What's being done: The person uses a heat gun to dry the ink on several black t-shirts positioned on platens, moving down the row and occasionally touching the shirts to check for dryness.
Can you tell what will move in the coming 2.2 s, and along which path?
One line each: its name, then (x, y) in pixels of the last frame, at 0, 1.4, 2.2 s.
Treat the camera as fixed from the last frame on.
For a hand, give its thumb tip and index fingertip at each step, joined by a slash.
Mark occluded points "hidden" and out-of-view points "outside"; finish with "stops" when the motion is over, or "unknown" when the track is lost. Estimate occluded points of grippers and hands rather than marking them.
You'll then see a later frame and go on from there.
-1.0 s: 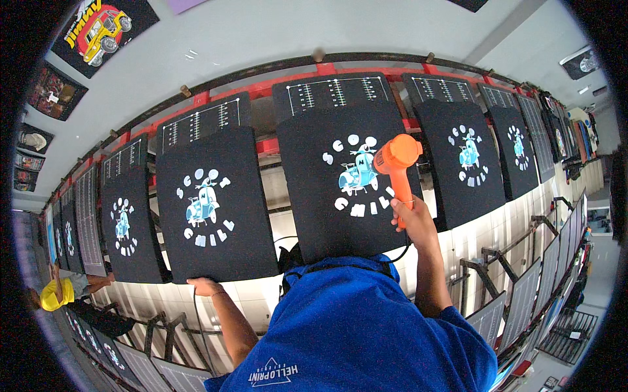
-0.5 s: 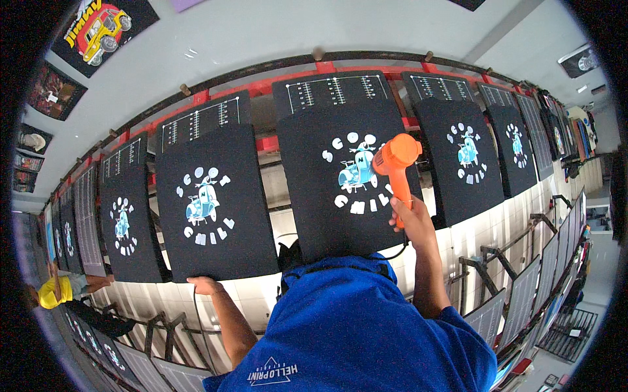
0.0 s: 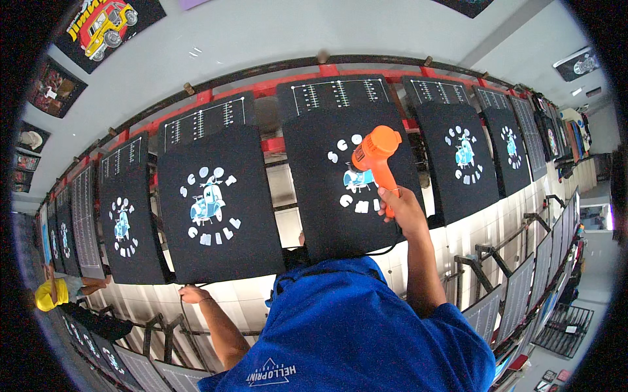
orange heat gun: (376, 157) (380, 169) (374, 175)
left hand: (177, 288)/(186, 286) (171, 271)/(181, 274) (171, 271)/(181, 271)
right hand: (381, 189)/(381, 197) (382, 203)/(384, 210) (376, 210)/(379, 215)

